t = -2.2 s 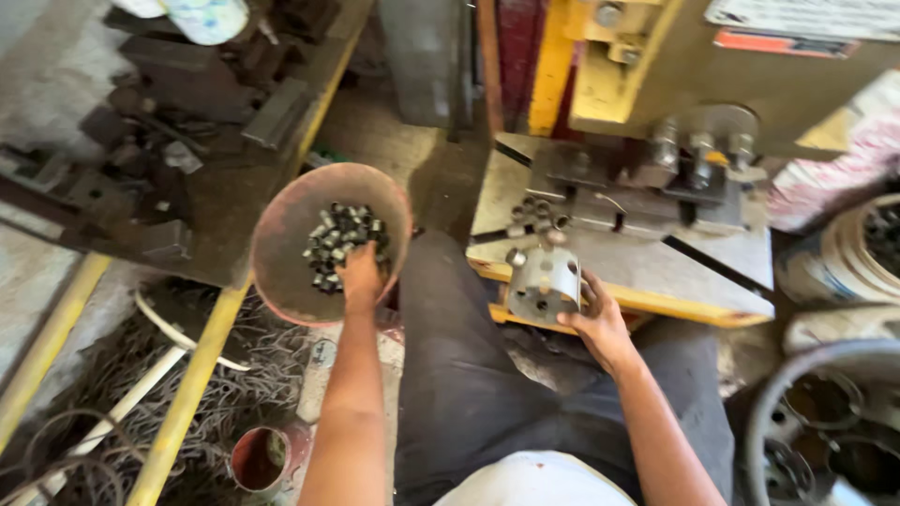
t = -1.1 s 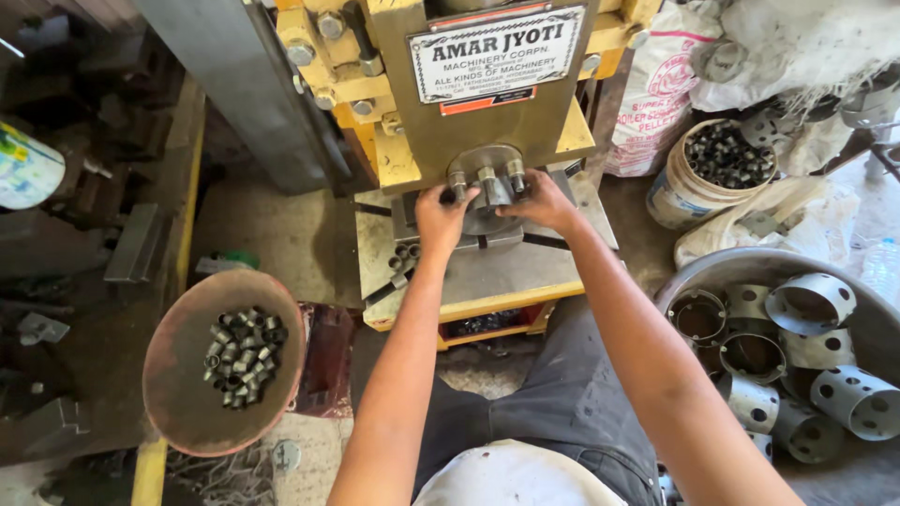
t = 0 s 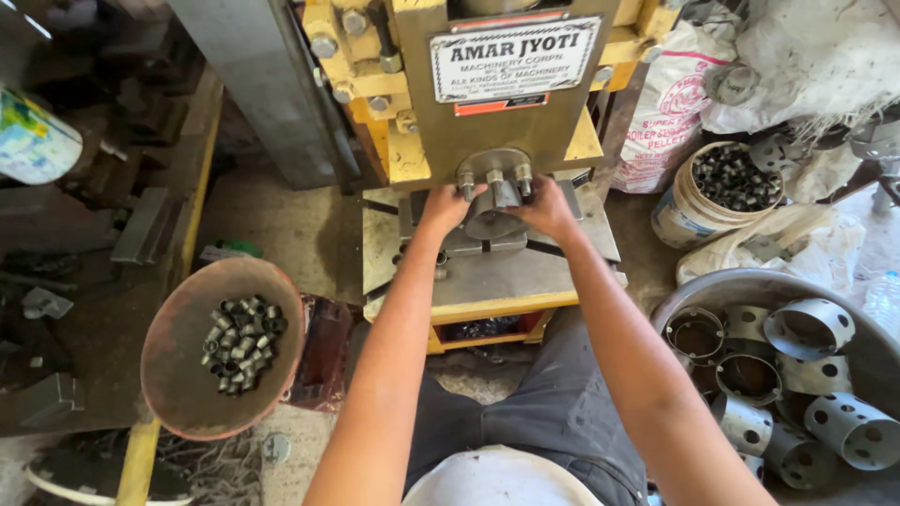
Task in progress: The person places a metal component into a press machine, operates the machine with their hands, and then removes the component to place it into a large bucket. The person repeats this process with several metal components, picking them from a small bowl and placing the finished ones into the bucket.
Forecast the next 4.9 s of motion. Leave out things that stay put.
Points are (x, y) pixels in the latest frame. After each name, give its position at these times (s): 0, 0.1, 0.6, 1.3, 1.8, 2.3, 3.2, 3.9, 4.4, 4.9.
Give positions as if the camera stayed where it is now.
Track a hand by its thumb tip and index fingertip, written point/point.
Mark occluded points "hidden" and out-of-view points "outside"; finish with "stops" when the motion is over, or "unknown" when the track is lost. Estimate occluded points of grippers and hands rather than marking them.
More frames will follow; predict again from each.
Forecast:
perforated metal cylinder: (492, 211) (491, 212) (494, 208) (496, 209) (494, 208) (492, 209) (493, 239) (439, 304) (459, 290) (530, 288)
small metal bushing: hidden hidden hidden hidden hidden hidden hidden hidden (332, 316) (431, 298)
left hand: (483, 188)/(471, 180) (484, 188)/(470, 177) (487, 190)/(471, 172) (481, 224)/(454, 184) (482, 223)/(460, 188) (476, 228)/(451, 191) (469, 271)/(440, 213) (278, 360)/(249, 348) (342, 313)/(332, 301) (428, 300)/(440, 289)
right hand: (504, 209)/(513, 184) (504, 211)/(515, 187) (505, 208)/(515, 184) (507, 212)/(518, 184) (508, 211)/(517, 182) (508, 211)/(520, 187) (504, 271)/(519, 209) (451, 334)/(458, 280) (482, 316)/(491, 258) (543, 312)/(544, 316)

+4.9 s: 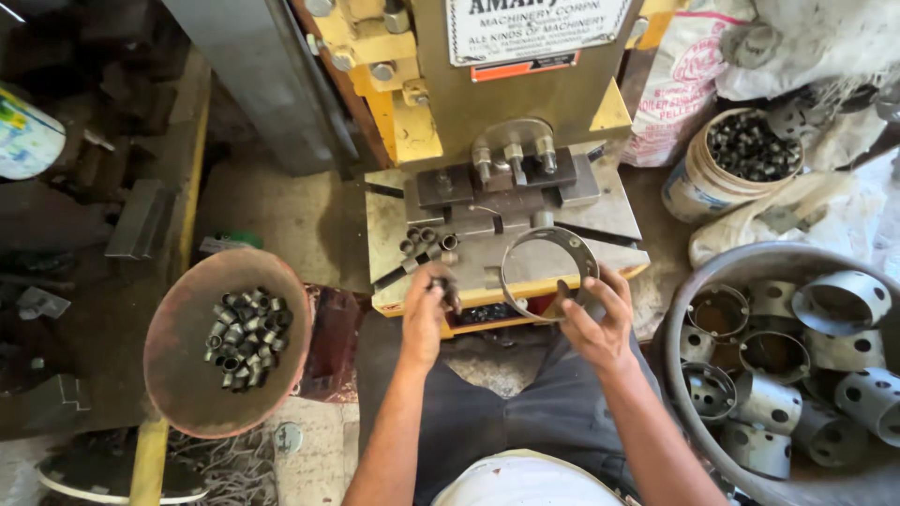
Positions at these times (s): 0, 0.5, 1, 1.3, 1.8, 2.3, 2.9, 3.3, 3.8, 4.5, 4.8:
perforated metal cylinder: (548, 274) (556, 311) (523, 318) (511, 302) (516, 210) (510, 186) (506, 191) (501, 190) (499, 186) (508, 183) (509, 182)
small metal bushing: (444, 288) (446, 293) (448, 298) (450, 301) (453, 267) (471, 176) hidden hidden hidden (466, 179) (465, 176)
left hand: (441, 290)/(453, 278) (534, 371)/(490, 289) (514, 364)/(469, 290) (444, 317)/(452, 277) (463, 276)/(453, 252) (498, 173)/(480, 170) (495, 172)/(476, 174) (484, 170)/(466, 163) (469, 167)/(458, 170) (494, 197)/(463, 159) (495, 197)/(459, 159)
right hand: (563, 299)/(566, 304) (569, 308)/(570, 349) (525, 347)/(509, 371) (537, 337)/(526, 311) (536, 233)/(549, 180) (511, 193)/(526, 161) (507, 197)/(527, 163) (510, 197)/(523, 160) (513, 196)/(527, 159) (517, 186)/(529, 159) (517, 184)/(529, 157)

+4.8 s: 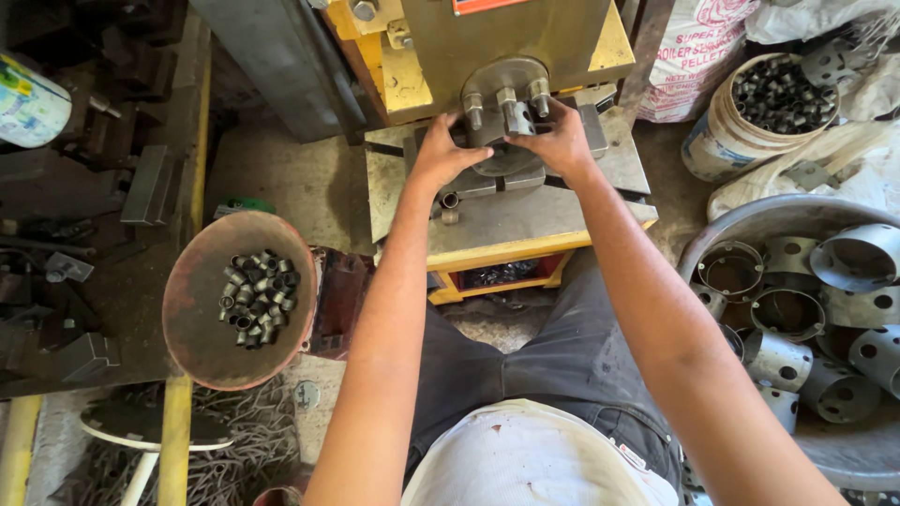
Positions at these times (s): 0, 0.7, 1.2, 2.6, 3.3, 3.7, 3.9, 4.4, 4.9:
perforated metal cylinder: (503, 136) (502, 138) (489, 220) (460, 297) (506, 176) (503, 144) (504, 136) (503, 142) (500, 144)
small metal bushing: hidden hidden hidden hidden (437, 217) (452, 159) (462, 133) hidden hidden
left hand: (489, 153)/(452, 114) (485, 157)/(462, 115) (465, 262)/(428, 189) (287, 323)/(257, 307) (446, 227)/(441, 198) (466, 173)/(445, 145) (482, 140)/(466, 120) (487, 126)/(466, 133) (481, 119)/(461, 128)
right hand: (511, 137)/(524, 109) (511, 152)/(527, 109) (507, 254)/(514, 182) (497, 308)/(489, 300) (514, 210)/(542, 153) (508, 170)/(531, 117) (510, 153)/(527, 110) stops

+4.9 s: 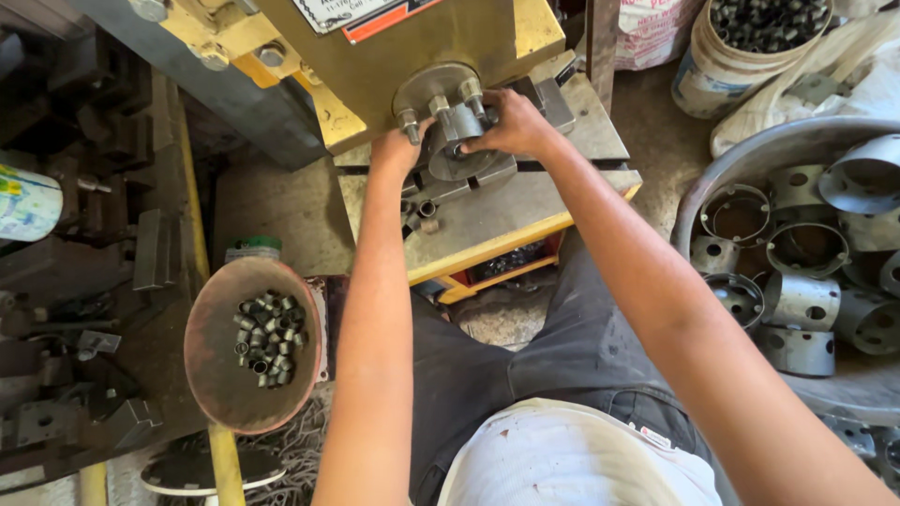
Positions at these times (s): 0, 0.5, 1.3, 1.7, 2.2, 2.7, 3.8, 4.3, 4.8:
perforated metal cylinder: (458, 139) (463, 142) (466, 133) (467, 142) (483, 122) (464, 138) (474, 143) stops
left hand: (434, 118)/(420, 130) (446, 121)/(431, 121) (417, 225)/(384, 214) (291, 335)/(264, 336) (289, 336)/(274, 347) (430, 142)/(407, 127) (452, 127)/(437, 133) (445, 121)/(429, 120) (445, 127)/(431, 126)
right hand: (469, 151)/(475, 104) (469, 152)/(480, 106) (479, 147)/(498, 116) (476, 144)/(492, 98) (478, 148)/(510, 96) (476, 146)/(484, 108) (483, 151)/(482, 113) (480, 140)/(485, 99) (477, 144)/(486, 108)

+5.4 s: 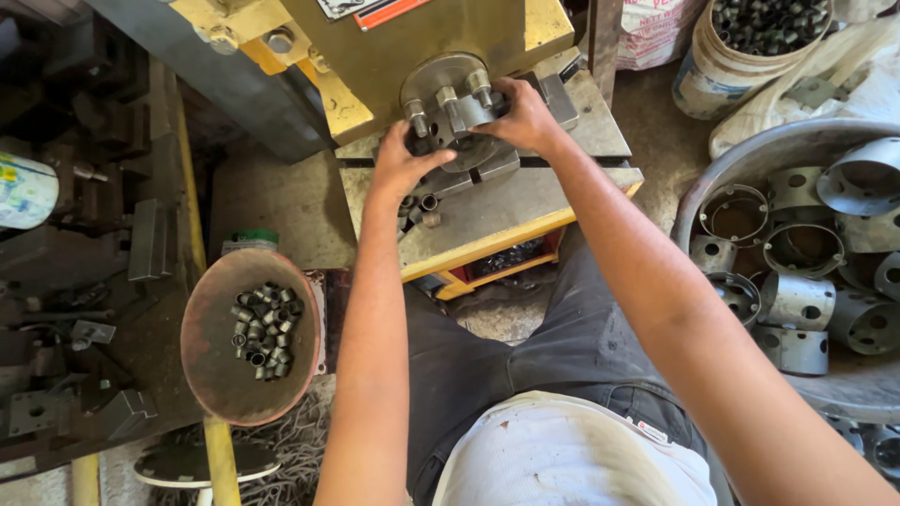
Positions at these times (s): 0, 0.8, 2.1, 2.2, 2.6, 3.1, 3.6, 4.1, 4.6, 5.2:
perforated metal cylinder: (458, 129) (459, 127) (544, 245) (574, 261) (664, 266) (747, 305) outside hidden hidden hidden
perforated metal cylinder: (797, 301) (797, 301) (797, 301) (797, 301) (797, 301) (797, 301) (797, 301) (801, 268) (718, 260) (436, 301)
left hand: (451, 157)/(412, 121) (452, 154)/(406, 123) (511, 308)/(519, 290) (526, 321)/(539, 306) (608, 297)/(621, 279) (700, 298)/(725, 285) (686, 331)/(713, 315) (712, 338)/(739, 326) (649, 303)/(653, 222) (427, 327)/(408, 274)
right hand: (474, 131)/(482, 96) (474, 128)/(485, 98) (565, 275)/(586, 270) (582, 315)/(670, 241) (653, 329)/(714, 262) (765, 330)/(743, 325) (896, 402)/(864, 379) (748, 284)/(781, 279) (706, 292)/(721, 270) (477, 308)/(473, 247)

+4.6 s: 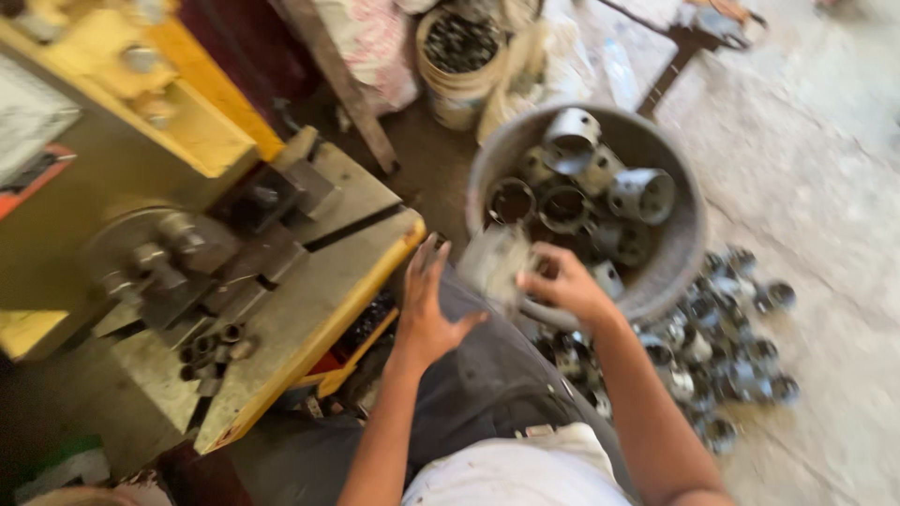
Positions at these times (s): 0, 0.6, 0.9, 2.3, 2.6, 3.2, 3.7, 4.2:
perforated metal cylinder: (495, 267) (276, 436) (276, 447) (229, 262) (240, 253) stops
small metal bushing: hidden hidden hidden hidden (210, 318) (195, 272) (192, 279) hidden
left hand: (481, 316)/(445, 252) (298, 454)/(258, 407) outside (158, 439)/(145, 427) (222, 318)/(196, 304) (218, 250)/(191, 256) (203, 255)/(204, 258) (222, 242)/(199, 239)
right hand: (522, 281)/(526, 255) (345, 400)/(313, 344) (343, 388)/(321, 343) (269, 245)/(257, 199) (273, 245)/(261, 185) (264, 250)/(248, 196) (264, 256)/(244, 201) (267, 264)/(243, 208)

